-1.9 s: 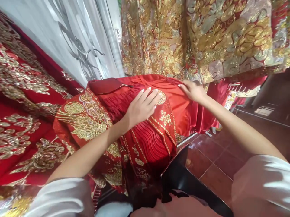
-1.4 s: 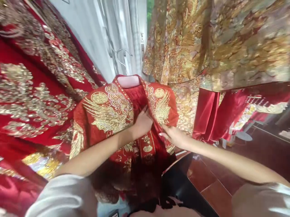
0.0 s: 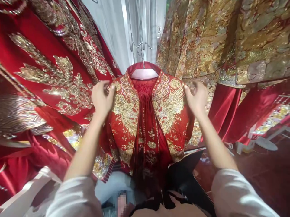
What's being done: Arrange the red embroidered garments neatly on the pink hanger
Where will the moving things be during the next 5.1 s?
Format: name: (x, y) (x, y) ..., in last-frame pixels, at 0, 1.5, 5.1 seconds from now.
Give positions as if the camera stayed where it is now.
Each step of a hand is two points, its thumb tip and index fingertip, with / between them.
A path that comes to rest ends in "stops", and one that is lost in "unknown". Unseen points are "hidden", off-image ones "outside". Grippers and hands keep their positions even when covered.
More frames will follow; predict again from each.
red jacket with gold phoenix embroidery: (145, 115) (147, 107) (145, 115)
left hand: (117, 87)/(114, 84) (131, 160)/(131, 160) (116, 90)/(117, 85)

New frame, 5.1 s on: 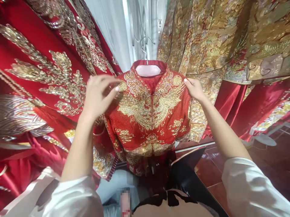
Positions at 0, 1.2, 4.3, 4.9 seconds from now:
red jacket with gold phoenix embroidery: (149, 115) (149, 116) (200, 169) (202, 173)
left hand: (119, 89)/(119, 83) (127, 75)/(126, 83) (135, 117)/(127, 109) (145, 140)/(145, 142)
right hand: (183, 80)/(181, 88) (165, 83)/(164, 81) (192, 138)/(194, 140) (155, 93)/(151, 91)

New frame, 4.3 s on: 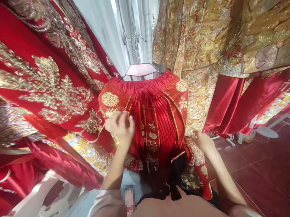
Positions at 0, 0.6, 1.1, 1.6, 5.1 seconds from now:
red pleated embroidered skirt: (147, 121) (148, 120) (149, 123) (149, 121) (148, 135)
left hand: (131, 116)/(122, 109) (144, 138)/(144, 140) (151, 109)/(153, 99) (141, 116)/(144, 112) (105, 97)/(104, 97)
right hand: (190, 135)/(192, 136) (150, 91)/(146, 89) (158, 106)/(158, 108) (175, 144)/(176, 146) (188, 74)/(190, 79)

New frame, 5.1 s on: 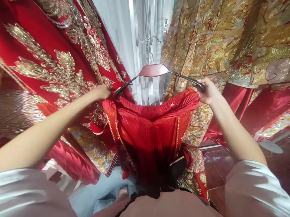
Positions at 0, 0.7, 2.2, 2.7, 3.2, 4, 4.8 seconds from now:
red pleated embroidered skirt: (150, 136) (155, 128) (149, 118) (150, 114) (151, 117) (148, 115) (149, 112)
left hand: (112, 94)/(111, 94) (167, 79)/(167, 71) (128, 73)/(121, 84) (130, 69)/(128, 82) (126, 78)/(123, 86) (122, 136)/(127, 132) (150, 146)/(152, 150)
right hand: (197, 79)/(198, 85) (188, 84)/(189, 88) (177, 74)/(176, 82) (170, 68)/(178, 76) (185, 75)/(185, 87) (162, 137)/(162, 135) (153, 144)/(154, 147)

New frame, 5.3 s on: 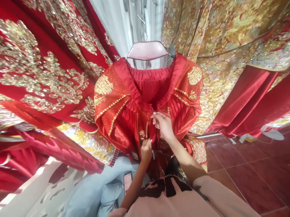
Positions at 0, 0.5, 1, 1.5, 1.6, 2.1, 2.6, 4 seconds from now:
red pleated embroidered skirt: (148, 108) (149, 107) (147, 104) (149, 106) (149, 106) (151, 114) (147, 120) (150, 117)
left hand: (149, 140)/(152, 140) (144, 141)/(146, 139) (163, 124)/(166, 121) (148, 127)/(151, 131) (148, 128)/(151, 134) (124, 102)/(118, 105) (107, 95)/(112, 105) (136, 95)/(137, 98)
right hand: (154, 112)/(153, 117) (155, 135)/(158, 140) (156, 139)/(157, 144) (154, 126)/(153, 119) (152, 129)/(151, 121) (192, 106)/(182, 101) (199, 78)/(194, 64) (167, 93)/(166, 94)

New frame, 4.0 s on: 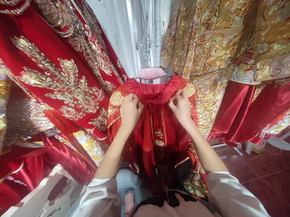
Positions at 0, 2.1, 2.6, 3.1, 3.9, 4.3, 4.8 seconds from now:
red jacket with gold phoenix embroidery: (197, 178) (197, 178) (197, 178) (197, 178) (197, 178) (197, 178) (193, 163)
red pleated embroidered skirt: (153, 127) (150, 129) (150, 129) (152, 129) (153, 125) (155, 116) (153, 112)

